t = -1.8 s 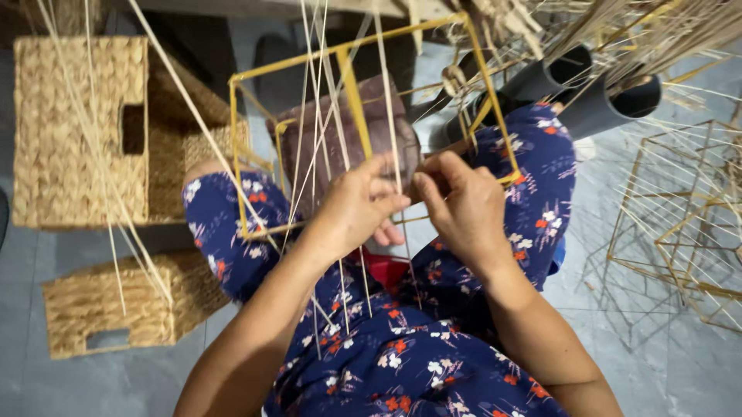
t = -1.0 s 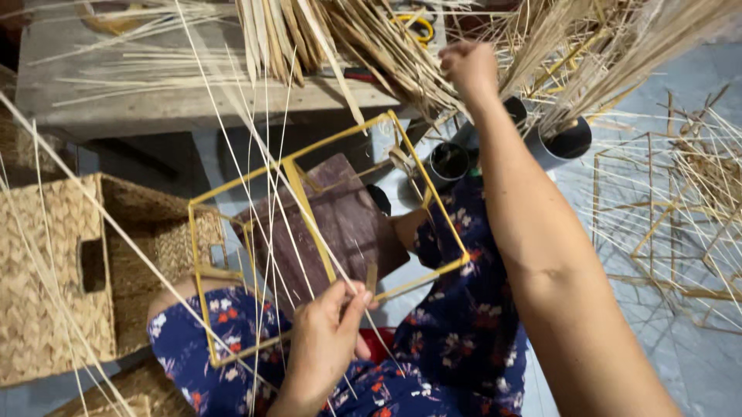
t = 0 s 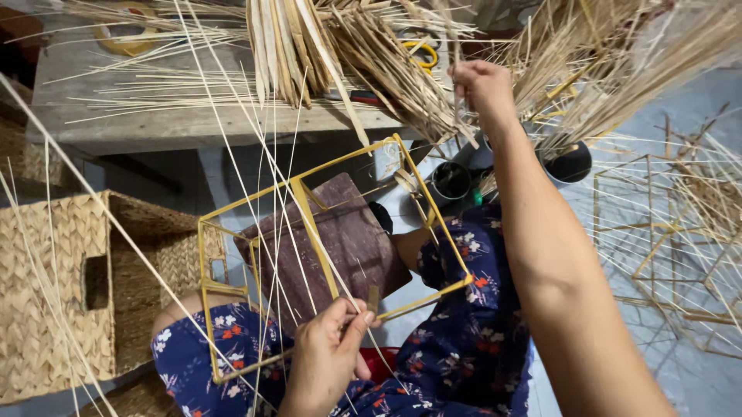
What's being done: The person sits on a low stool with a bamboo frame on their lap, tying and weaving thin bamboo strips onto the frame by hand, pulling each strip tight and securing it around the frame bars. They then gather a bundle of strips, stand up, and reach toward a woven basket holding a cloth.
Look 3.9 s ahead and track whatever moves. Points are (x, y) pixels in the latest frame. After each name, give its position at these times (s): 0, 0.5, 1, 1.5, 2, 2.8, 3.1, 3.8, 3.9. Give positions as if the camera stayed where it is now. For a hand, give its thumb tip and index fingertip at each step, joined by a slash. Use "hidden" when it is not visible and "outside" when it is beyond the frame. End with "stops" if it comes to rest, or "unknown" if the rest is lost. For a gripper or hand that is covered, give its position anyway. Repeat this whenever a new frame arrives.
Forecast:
yellow rectangular basket frame: (329, 255) (325, 259) (315, 264) stops
flat dried fiber strip: (456, 70) (493, 215) (451, 317) (411, 316) (405, 319) (480, 298) (493, 305) (486, 276) (486, 273)
thin pale bamboo stick: (290, 197) (299, 214) (328, 270) (335, 272) (332, 272) (332, 272) (345, 270) stops
left hand: (368, 314)/(368, 310) (363, 310)/(364, 312) (361, 323)/(361, 316) (365, 333)/(367, 323) (365, 326)/(369, 322) (370, 333)/(359, 319) (372, 326)/(372, 328) (374, 332)/(370, 320) (371, 320)/(370, 319)
right hand: (455, 63)/(449, 65) (534, 143)/(536, 125) (500, 328)/(499, 317) (433, 318)/(430, 308) (422, 319)/(421, 310) (371, 302)/(375, 299) (391, 308)/(392, 299) (380, 320)/(381, 312) (385, 319)/(387, 307)

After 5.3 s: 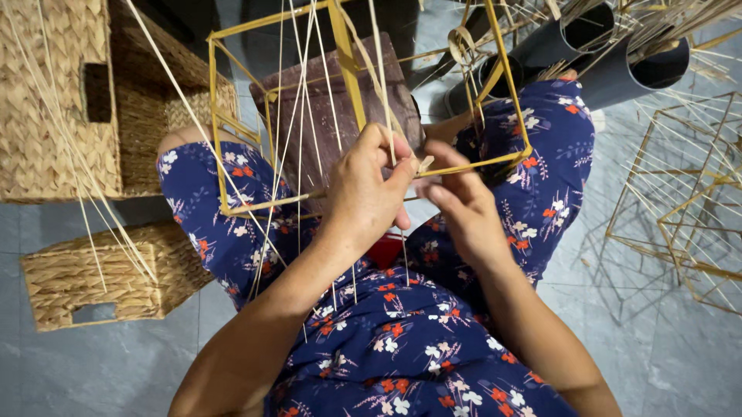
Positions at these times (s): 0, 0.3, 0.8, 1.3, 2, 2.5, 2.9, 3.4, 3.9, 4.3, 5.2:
yellow rectangular basket frame: (359, 100) (359, 101) (361, 99) (360, 95) (364, 87) (373, 89) (374, 84) (372, 82) (373, 82) stops
flat dried fiber strip: (377, 83) (366, 80) (435, 193) (409, 69) (406, 50) (447, 5) (443, 1) outside outside outside outside
thin pale bamboo stick: (386, 104) (390, 99) (395, 104) (396, 93) (389, 86) stops
left hand: (415, 159)/(402, 156) (409, 158)/(416, 155) (412, 174)/(421, 155) (417, 147)/(417, 149) (387, 162)/(384, 122) (63, 174)/(59, 177) (120, 183)/(110, 196) (102, 179)/(97, 181) (123, 161)/(103, 158) (102, 153)/(96, 156) (113, 158)/(92, 156)
right hand: (425, 194)/(422, 154) (407, 168)/(398, 150) (449, 202)/(435, 212) (451, 128)/(444, 121) (427, 117)/(435, 123) (447, 86)/(457, 92) (451, 85)/(461, 92) (450, 87)/(461, 91) (446, 86)/(459, 93) (448, 86)/(461, 89) (452, 89)/(462, 88)

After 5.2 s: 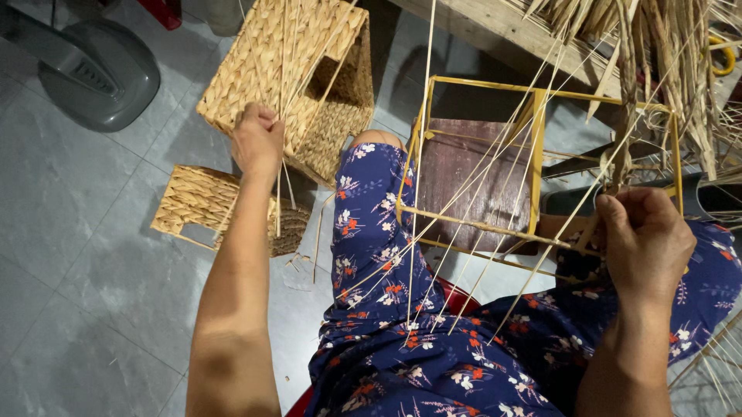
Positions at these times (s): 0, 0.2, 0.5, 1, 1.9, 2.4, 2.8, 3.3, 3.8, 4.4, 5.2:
flat dried fiber strip: (627, 122) (627, 122) (626, 122) (625, 120) (621, 120) (621, 120) (619, 120) (618, 118) (618, 119) (637, 136) (587, 218)
thin pale bamboo stick: hidden hidden hidden hidden hidden hidden hidden (282, 94) (286, 82) (336, 138) (599, 213)
left hand: (281, 126)/(270, 117) (289, 119)/(272, 107) (283, 109)/(276, 112) (275, 105)/(267, 90) (274, 107)/(250, 96) (288, 87)/(277, 77) (308, 109)/(301, 107) (277, 62)/(279, 63) (271, 23)/(275, 20) outside/(268, 2) (621, 192)/(614, 188)
right hand: (606, 201)/(615, 203) (606, 200)/(617, 203) (606, 199)/(616, 204) (607, 200)/(618, 203) (607, 201)/(616, 205) (605, 201)/(617, 209) (606, 203)/(617, 208) (607, 203)/(615, 207) (606, 200)/(616, 207) (616, 203)/(626, 205) (602, 223)/(603, 212)

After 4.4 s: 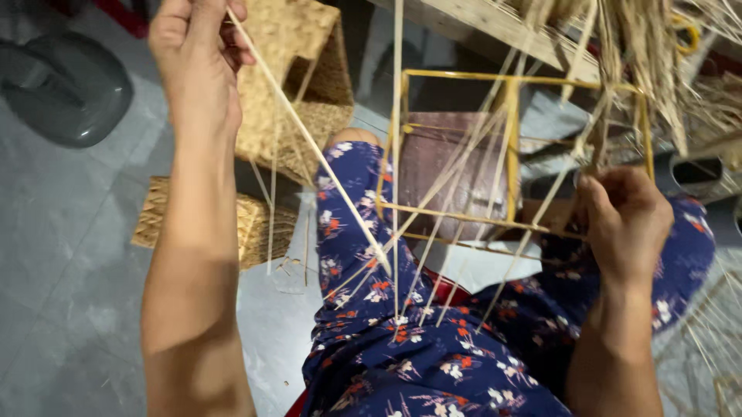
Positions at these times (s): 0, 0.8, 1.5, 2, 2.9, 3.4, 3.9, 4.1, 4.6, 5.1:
yellow rectangular basket frame: (514, 151) (518, 161) (509, 167) (507, 165) (505, 168) (505, 164) (499, 167) (497, 165) (503, 167) (507, 168)
flat dried fiber strip: (603, 116) (560, 199) (572, 173) (546, 151) (544, 165) (543, 147) (513, 143) (554, 157) (561, 275) (576, 293)
thin pale bamboo stick: (562, 176) (562, 176) (545, 182) (533, 176) (530, 183) (528, 173) (524, 174) (530, 177) (531, 181) (536, 184)
thin pale bamboo stick: (307, 137) (572, 194) (650, 256) (597, 203) (547, 225) (546, 203) (543, 206) (535, 209) (539, 206) (543, 209)
left hand: outside/(224, 2) (589, 171)/(582, 167) (539, 223)/(529, 227) (532, 217)/(522, 218) (527, 219)/(524, 214) (527, 219)/(521, 209) (523, 224)/(530, 231) (536, 218)/(527, 228) (533, 216)/(529, 228) (530, 250)/(531, 234)
right hand: (587, 182)/(597, 184) (574, 203)/(574, 192) (731, 179)/(741, 170) (690, 130)/(673, 136) (564, 166)/(569, 169) (543, 261)/(537, 256) (510, 223)/(507, 205) (533, 236)/(522, 231) (570, 304)/(579, 288) (599, 328)/(604, 315)

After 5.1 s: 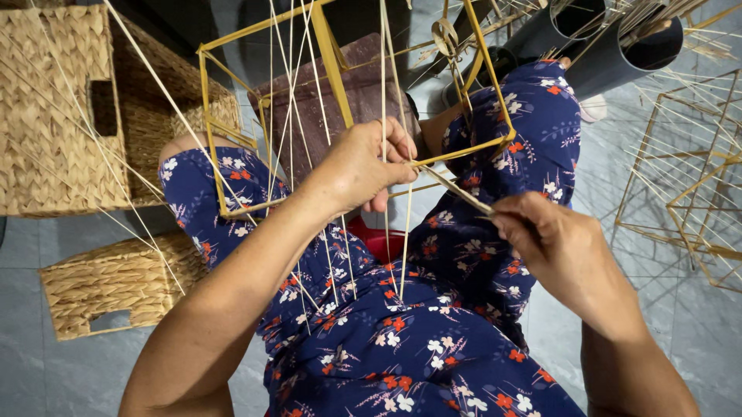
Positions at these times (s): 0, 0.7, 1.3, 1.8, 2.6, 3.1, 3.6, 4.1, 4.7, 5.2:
yellow rectangular basket frame: (350, 100) (350, 96) (350, 96) (350, 94) (352, 99) (350, 95) (352, 93) (349, 91) (334, 82) (342, 88)
flat dried fiber strip: (470, 199) (486, 142) (382, 72) (477, 166) (440, 72) (473, 195) (462, 81) (462, 76) (462, 61) (465, 55)
thin pale bamboo stick: (384, 104) (378, 95) (399, 100) (392, 97) (398, 85) (383, 99) (373, 99) (365, 88) (368, 82) (366, 103)
thin pale bamboo stick: (403, 127) (386, 127) (404, 134) (401, 131) (407, 131) (391, 112) stops
left hand: (412, 175)/(407, 159) (418, 160)/(408, 146) (421, 154)/(419, 161) (422, 167)/(417, 149) (429, 149)/(427, 153) (392, 143)/(392, 154) (384, 125)/(387, 136) (380, 114)/(384, 127) (365, 145)/(369, 126) (69, 181)/(61, 183)
right hand: (501, 225)/(502, 210) (470, 82)/(439, 97) (437, 176)/(437, 135) (479, 159)/(453, 171) (435, 157)/(431, 132) (496, 209)/(487, 205) (480, 76)/(457, 90) (479, 71)/(455, 85) (485, 61)/(455, 66) (482, 56)/(457, 67)

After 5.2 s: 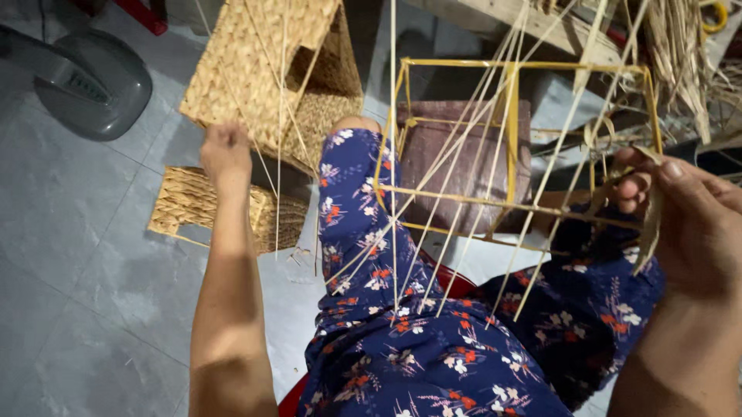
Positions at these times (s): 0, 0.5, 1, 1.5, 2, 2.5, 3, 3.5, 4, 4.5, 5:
yellow rectangular basket frame: (512, 139) (517, 139) (515, 138) (537, 150) (533, 151) (522, 150) (523, 152) (520, 151) (510, 144) stops
flat dried fiber strip: (649, 160) (654, 162) (648, 173) (643, 170) (654, 175) (619, 156) (600, 141) (594, 142) (608, 118) (611, 108) (597, 109)
thin pale bamboo stick: (554, 156) (554, 156) (554, 156) (554, 156) (554, 156) (569, 151) (563, 152) (568, 150) (545, 155) stops
thin pale bamboo stick: (586, 156) (586, 156) (586, 156) (586, 156) (595, 183) (584, 175) (573, 170) (570, 171) (597, 150) (585, 190) (585, 190)
thin pale bamboo stick: (238, 107) (245, 158) (397, 128) (651, 130) (619, 267) outside (731, 207) outside (601, 213) (608, 203) (613, 196)
left hand: (244, 114)/(236, 112) (244, 139)/(244, 138) (414, 231)/(417, 229) (576, 246)/(572, 235) (572, 220)/(571, 220) (577, 215)/(569, 216) (572, 212)/(561, 218) (571, 213)/(560, 218) (583, 201)/(572, 205) (302, 116)/(288, 108) (250, 146)/(258, 146)
right hand: (670, 168)/(632, 166) (675, 172)/(641, 172) (673, 169)/(633, 162) (648, 183)/(623, 161) (657, 189)/(631, 159) outside outside outside (598, 223)/(601, 206) (598, 214)/(612, 207) (603, 210)/(605, 211)

